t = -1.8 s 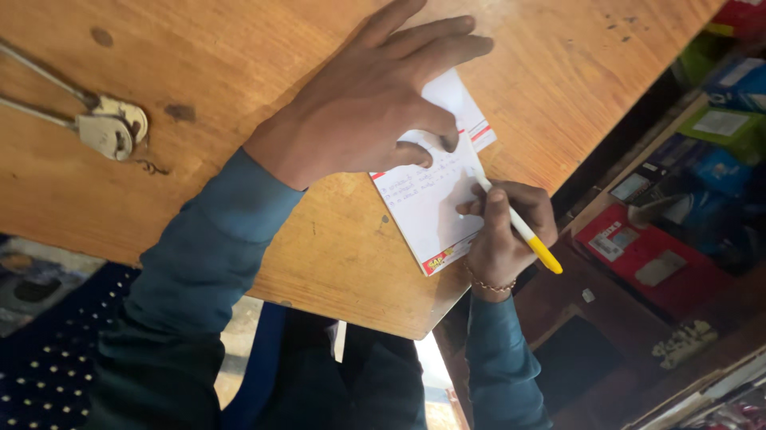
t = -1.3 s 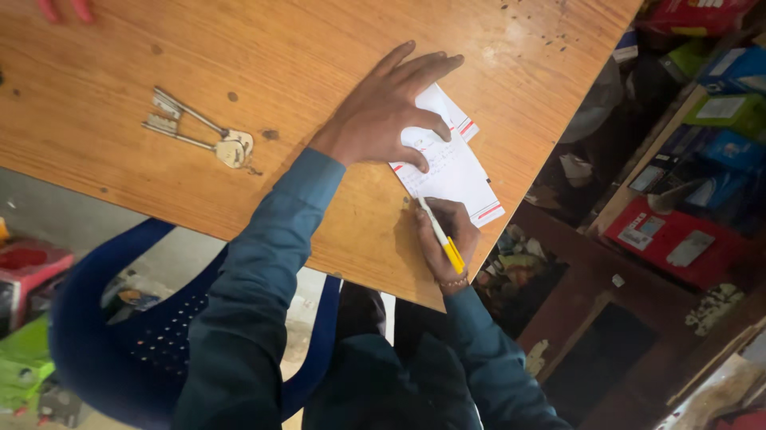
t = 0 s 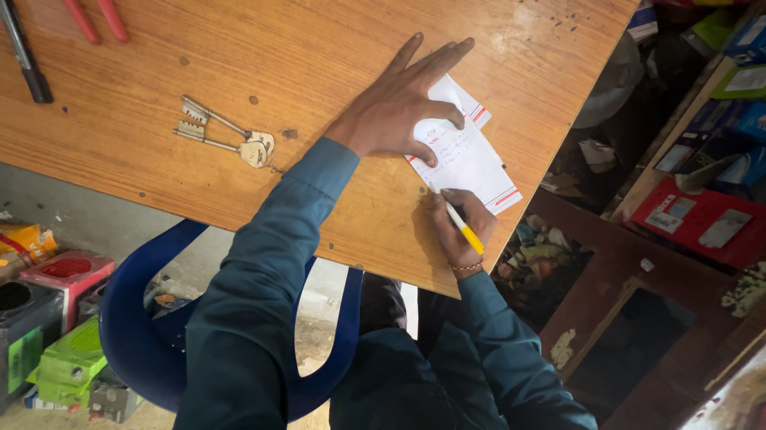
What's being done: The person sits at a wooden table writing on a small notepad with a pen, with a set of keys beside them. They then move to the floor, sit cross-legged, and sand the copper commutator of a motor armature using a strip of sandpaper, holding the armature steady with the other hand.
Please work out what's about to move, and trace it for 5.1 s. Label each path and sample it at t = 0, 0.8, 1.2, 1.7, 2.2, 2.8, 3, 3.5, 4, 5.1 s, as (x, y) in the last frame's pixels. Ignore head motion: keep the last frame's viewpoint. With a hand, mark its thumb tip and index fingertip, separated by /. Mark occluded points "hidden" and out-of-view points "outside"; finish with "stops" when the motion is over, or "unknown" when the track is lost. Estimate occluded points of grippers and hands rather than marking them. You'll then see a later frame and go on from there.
small notepad with red cover: (462, 155) (462, 155) (445, 169) (448, 130) (464, 210) (477, 187) (476, 177) (474, 182) (497, 213) (439, 211)
white and yellow pen: (457, 220) (509, 222) (513, 328) (564, 333) (559, 267) (483, 188) (471, 193) (471, 203) (457, 226) (423, 267)
left hand: (429, 168)/(459, 129) (445, 164)/(490, 111) (415, 132)/(390, 89) (413, 89)/(404, 68) (437, 192)/(434, 161) (446, 204)/(466, 167) (446, 208)/(468, 172) (478, 203)/(471, 184) (498, 215)/(483, 172) (355, 208)/(456, 212)
right hand: (440, 199)/(447, 197) (478, 200)/(475, 194) (487, 314)/(479, 301) (539, 314)/(534, 296) (538, 248)/(533, 224) (495, 175)/(491, 129) (481, 175)/(502, 115) (478, 172)/(493, 122) (474, 128)/(456, 155) (550, 186)/(497, 196)

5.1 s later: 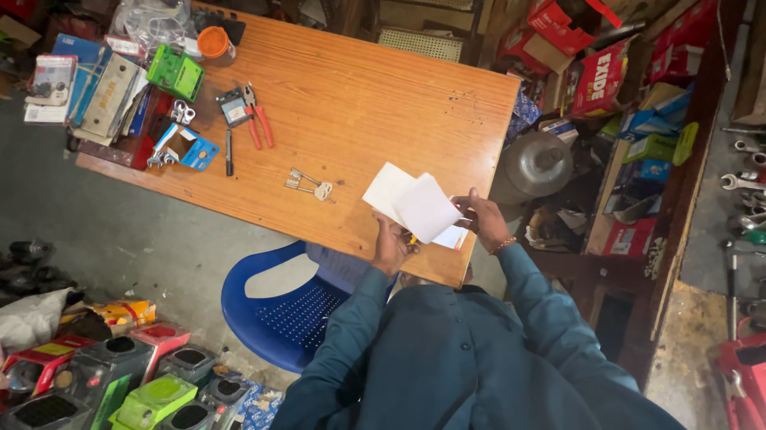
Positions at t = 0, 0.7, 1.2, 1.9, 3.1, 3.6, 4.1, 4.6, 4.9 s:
small notepad with red cover: (419, 208) (439, 225) (433, 225) (387, 235) hidden hidden hidden hidden hidden
white and yellow pen: (412, 239) (414, 244) (417, 240) (357, 218) hidden hidden hidden hidden hidden
left hand: (370, 198)/(428, 208) (420, 210)/(430, 223) (415, 207)/(427, 218) (384, 228)/(379, 220) (556, 405)/(568, 395) outside outside outside outside
right hand: (468, 181)/(448, 196) (447, 220)/(451, 196) (451, 217)/(442, 208) (449, 227)/(446, 216) outside outside outside outside outside

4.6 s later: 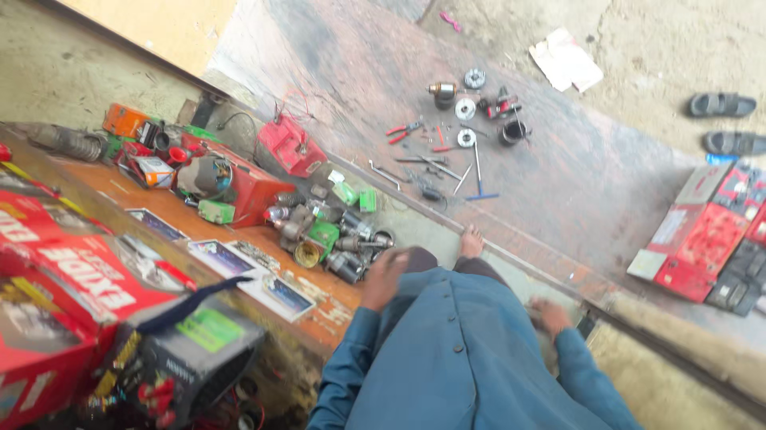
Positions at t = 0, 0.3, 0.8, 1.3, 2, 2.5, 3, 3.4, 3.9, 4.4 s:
thin orange abrasive strip: (444, 149) (444, 149) (444, 149) (444, 149) (444, 149) (444, 149) (444, 149) (444, 149) (431, 136) (418, 124)
left hand: (409, 246)/(410, 238) (335, 227)/(344, 232) (376, 43)/(376, 54) outside (467, 75)/(469, 77) (461, 98)/(466, 100) (437, 65)/(435, 69) (434, 54)/(442, 60) (443, 94)/(450, 98) (445, 93)/(449, 97)
right hand: (532, 269)/(520, 268) (563, 134)/(554, 137) (410, 109)/(418, 131) (396, 60)/(393, 73) (436, 123)/(439, 131) (447, 108)/(448, 115) (425, 120)/(427, 122) (438, 122)/(445, 118) (439, 112)/(445, 116) (433, 96)/(432, 98)

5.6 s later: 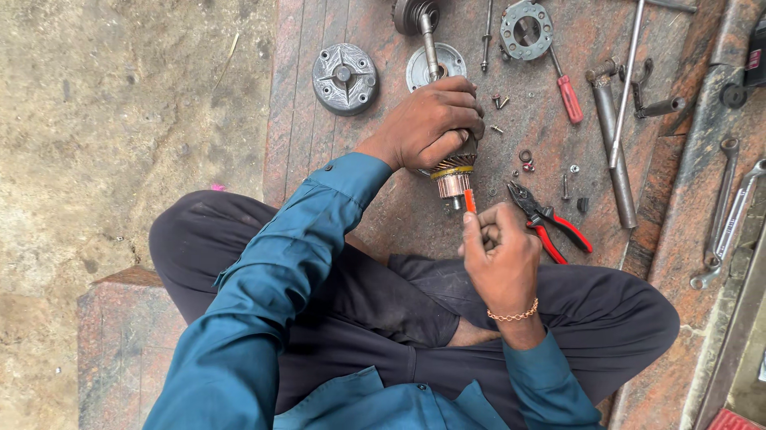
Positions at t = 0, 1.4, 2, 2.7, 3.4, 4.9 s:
thin orange abrasive strip: (470, 205) (482, 195) (480, 194) (478, 191) (476, 178) (509, 190)
left hand: (472, 144)/(482, 133) (476, 142)/(482, 130) (479, 149)/(481, 132) (478, 145)/(483, 129) (481, 145)/(485, 125) (499, 135)/(493, 121)
right hand: (467, 212)/(478, 226) (464, 202)/(473, 219) (457, 194)/(469, 210) (455, 189)/(472, 201) (454, 174)/(472, 182) (520, 232)/(524, 242)

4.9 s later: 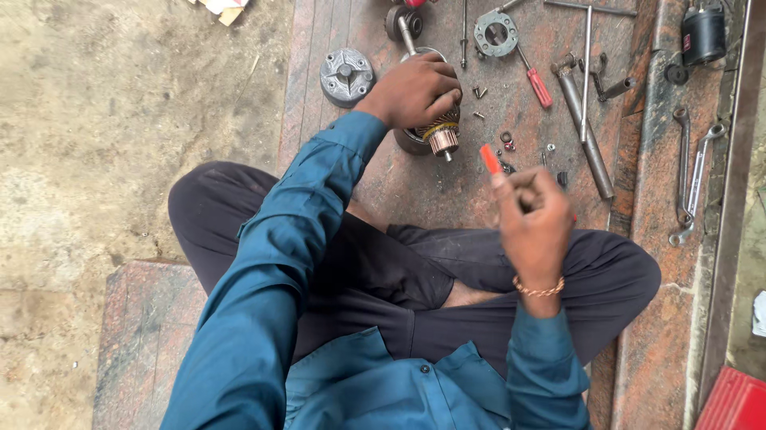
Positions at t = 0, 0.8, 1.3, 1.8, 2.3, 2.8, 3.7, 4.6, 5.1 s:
thin orange abrasive strip: (492, 162) (463, 155) (455, 143) (452, 154) (446, 156) (430, 141) (433, 142) (446, 154) (447, 147)
left hand: (472, 96)/(468, 91) (451, 120)/(452, 118) (449, 121)/(462, 104) (458, 108)/(460, 107) (466, 101)/(462, 101) (463, 100)/(461, 100) (465, 96)/(461, 97) (465, 97)/(465, 99) (467, 91)/(471, 88)
right hand: (497, 178)/(503, 190) (470, 163)/(472, 173) (453, 138)/(455, 146) (451, 155)/(465, 170) (440, 153)/(452, 163) (422, 123)/(435, 137) (422, 128)/(436, 142) (439, 152)/(453, 166) (438, 141)/(454, 151)

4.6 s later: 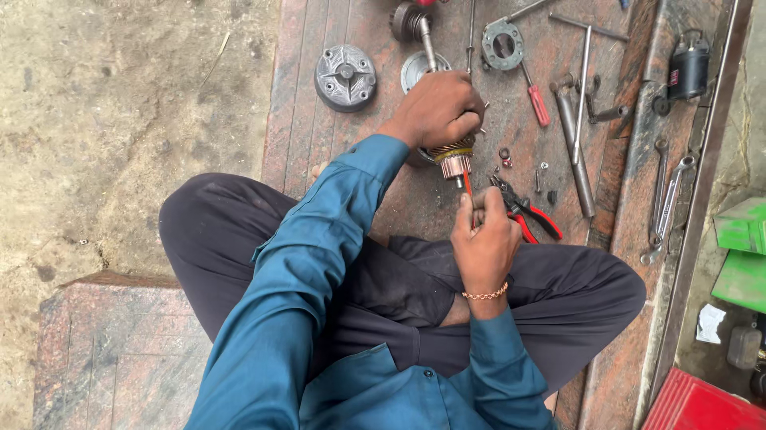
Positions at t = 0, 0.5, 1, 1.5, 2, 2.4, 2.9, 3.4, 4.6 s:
left hand: (487, 121)/(481, 120) (498, 121)/(496, 115) (477, 130)/(469, 124) (467, 138)/(461, 133) (473, 137)/(465, 130) (475, 141)/(470, 132) (477, 142)/(473, 132) stops
right hand: (459, 180)/(473, 197) (459, 169)/(476, 181) (475, 194)/(486, 212) (464, 197)/(475, 214) (464, 198)/(479, 214) (466, 189)/(480, 207) (465, 183)/(480, 200) stops

